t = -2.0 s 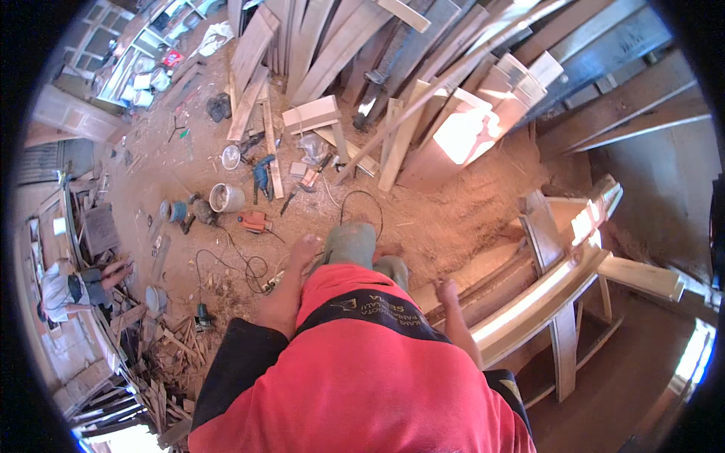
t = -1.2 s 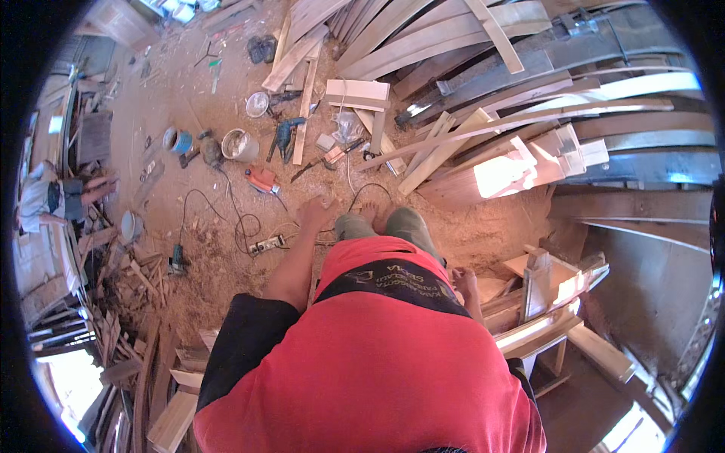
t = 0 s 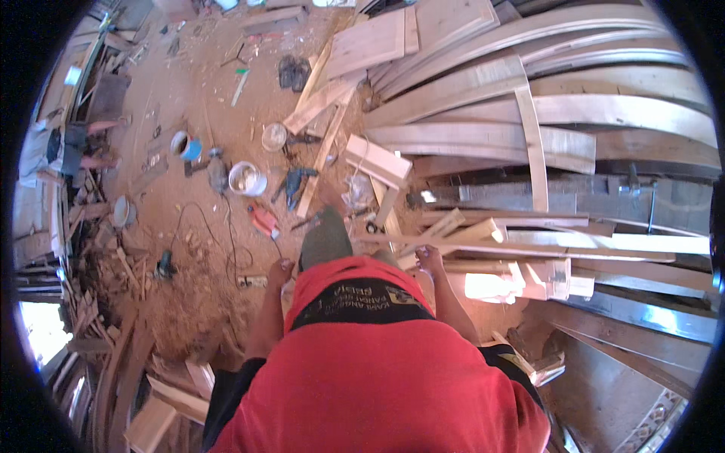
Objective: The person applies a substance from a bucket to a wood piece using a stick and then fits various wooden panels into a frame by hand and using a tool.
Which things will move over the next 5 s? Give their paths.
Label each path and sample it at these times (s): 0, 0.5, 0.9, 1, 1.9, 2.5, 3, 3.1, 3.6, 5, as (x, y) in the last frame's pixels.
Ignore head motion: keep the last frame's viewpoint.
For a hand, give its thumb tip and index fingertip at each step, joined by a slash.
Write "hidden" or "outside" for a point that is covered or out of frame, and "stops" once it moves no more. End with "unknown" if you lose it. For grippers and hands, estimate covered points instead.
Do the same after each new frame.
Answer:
medium square wooden panel: (366, 44) (366, 44) (366, 44) (366, 44) (369, 48) (356, 52) (315, 22) (290, 30) (279, 171) (308, 352)
left hand: (293, 261)/(288, 260) (239, 166)/(238, 165) (256, 208)/(255, 211) (259, 207)/(258, 210) (252, 147)/(250, 153) (265, 142)/(263, 149) (280, 97)/(280, 103) (280, 78)/(281, 86) (268, 166)/(271, 166) (324, 313)/(328, 315)
right hand: (415, 247)/(416, 248) (401, 150)/(404, 153) (399, 91)/(402, 90) (400, 79)/(404, 79) (396, 50)/(410, 52) (371, 48)/(376, 51) (317, 25)/(322, 26) (305, 27)/(308, 25) (265, 145)/(260, 155) (273, 128)/(275, 127)

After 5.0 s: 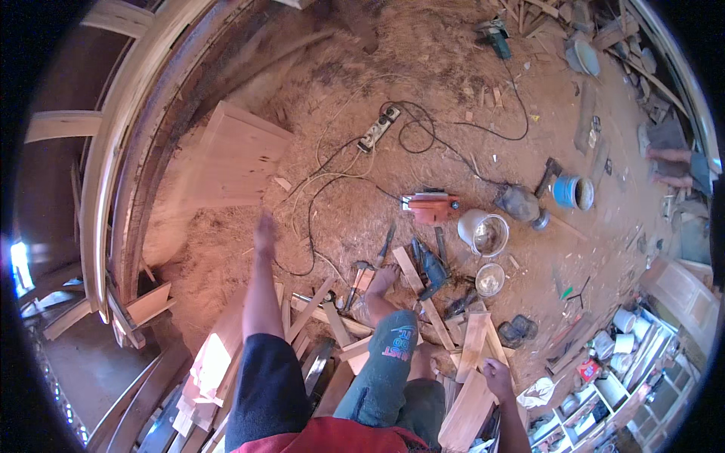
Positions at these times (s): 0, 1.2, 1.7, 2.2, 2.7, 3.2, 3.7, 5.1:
medium reddish wooden panel: (457, 398) (457, 398) (457, 398) (457, 398) (459, 396) (494, 398) (504, 389) (513, 401)
small wooden panel with dark grain: hidden hidden hidden hidden hidden (457, 445) (474, 426) (477, 443)
left hand: (270, 220)/(266, 214) (526, 378)/(527, 364) (519, 413)/(519, 404) outside (445, 440)/(438, 443) (480, 448)/(479, 449) (495, 441)/(493, 445) (480, 444)/(484, 441)
right hand: (485, 366)/(486, 362) outside outside outside outside (442, 447)/(441, 449) (468, 423)/(467, 422) (446, 442)/(443, 443)

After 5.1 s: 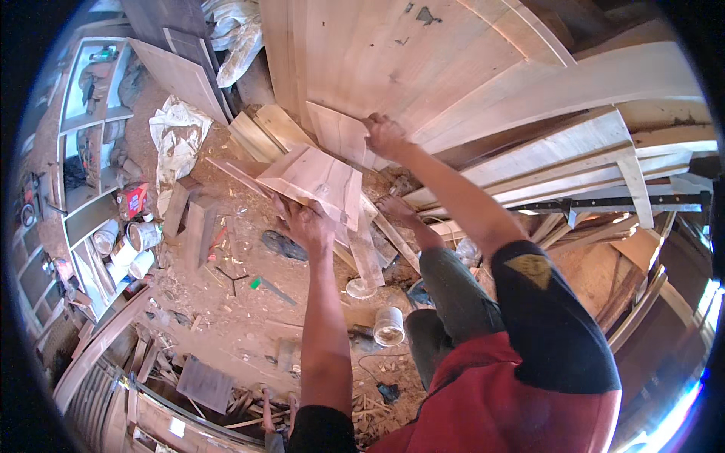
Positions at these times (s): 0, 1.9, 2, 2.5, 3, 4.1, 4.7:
medium reddish wooden panel: (244, 181) (244, 177) (244, 177) (251, 158) hidden (318, 140) (318, 140)
large knotty wooden panel: (413, 62) (406, 52) (403, 51) (353, 94) (314, 163) (330, 76) (357, 72)
small wooden panel with dark grain: (308, 181) (310, 186) (311, 186) (317, 174) (285, 214) (375, 348) (390, 344)
left hand: (309, 199)/(295, 191) (306, 204)/(288, 193) (309, 200)/(294, 190) (316, 179)/(300, 173) (274, 252)/(273, 244) (378, 366)/(375, 368) (424, 355)/(421, 358)
right hand: (366, 138)/(363, 120) (524, 55)/(539, 33) (521, 53)/(538, 31) (475, 145)/(479, 132) (424, 239)/(430, 215) (395, 91)/(413, 37) (403, 57)/(429, 19)

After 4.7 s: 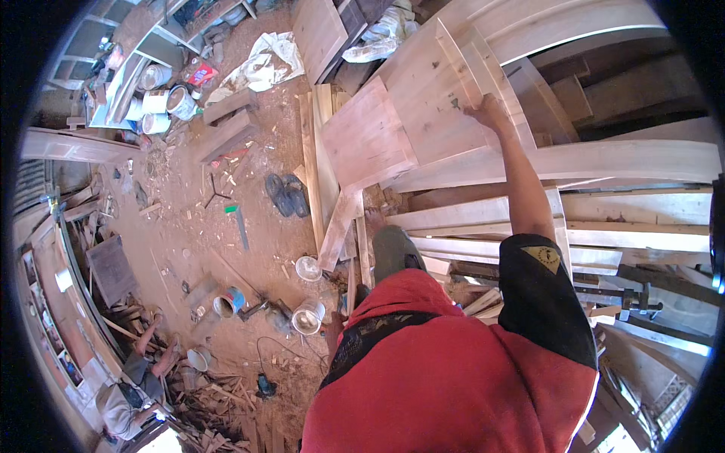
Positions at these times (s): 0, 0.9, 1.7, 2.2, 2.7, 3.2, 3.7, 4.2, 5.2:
large knotty wooden panel: (431, 108) (464, 140) (349, 364) (306, 431) outside outside outside outside outside
small wooden panel with dark grain: (329, 290) (351, 292) (330, 319) (356, 390) (443, 395) (476, 355) (450, 368) (452, 400) outside
left hand: (347, 320)/(342, 324) (350, 320)/(346, 315) (340, 335)/(342, 334) (376, 394)/(380, 388) (451, 396)/(456, 386) (484, 359)/(487, 347) (450, 369)/(450, 358) (453, 400)/(453, 391) outside
right hand: (460, 110)/(482, 104) (575, 125)/(582, 124) unknown

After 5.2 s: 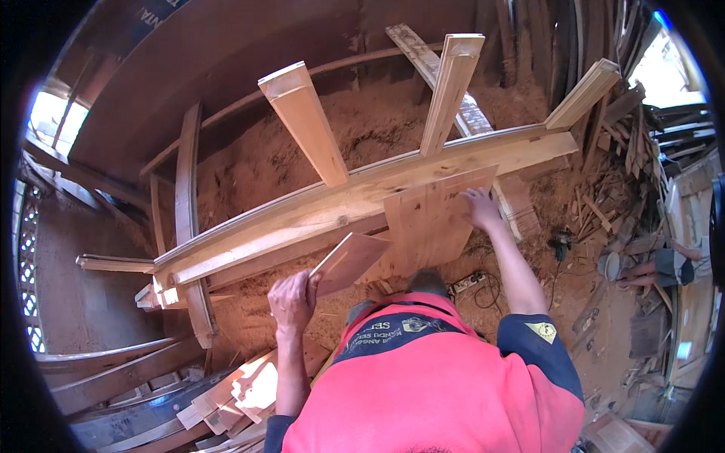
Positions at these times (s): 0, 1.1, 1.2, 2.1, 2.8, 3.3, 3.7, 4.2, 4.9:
small wooden panel with dark grain: (346, 263) (406, 89) (402, 88) (386, 82) (376, 78) (368, 73) (371, 71) (372, 74) (381, 107)
left hand: (318, 277)/(309, 277) (425, 36)/(388, 32) (419, 33)/(383, 30) (399, 25)/(359, 26) (389, 24)/(354, 25) (373, 16)/(337, 21) (370, 13)/(333, 20) (370, 13)/(336, 18) (390, 60)/(363, 62)
right hand: (461, 216)/(463, 193) (489, 71)/(478, 63) (495, 66)/(477, 60) (472, 69)/(446, 64) (459, 71)/(448, 71) stops

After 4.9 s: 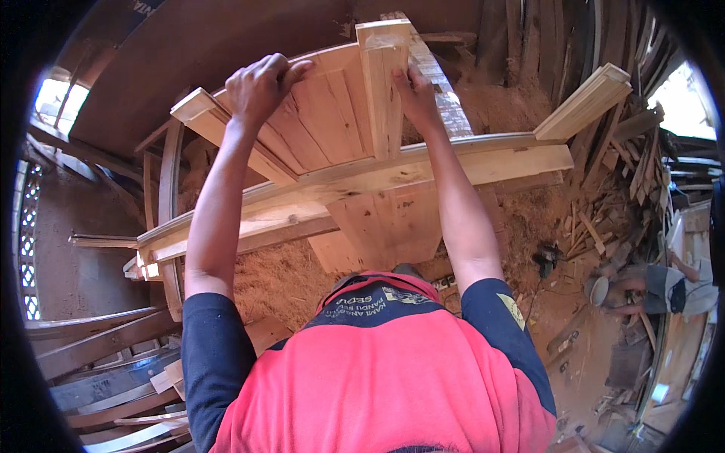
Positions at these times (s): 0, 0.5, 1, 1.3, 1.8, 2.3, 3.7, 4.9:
left hand: (308, 66)/(281, 72) (307, 70)/(280, 77) (309, 72)/(282, 77) (306, 74)/(279, 79) (307, 72)/(281, 77) (308, 68)/(281, 76) (179, 113)/(195, 96) (197, 131)/(222, 117)
right hand: (395, 69)/(393, 70) (390, 70)/(391, 73) (393, 71)/(394, 72) (394, 71)/(395, 73) (394, 69)/(394, 71) (393, 70)/(394, 70) (394, 70)/(393, 66) (359, 7)/outside

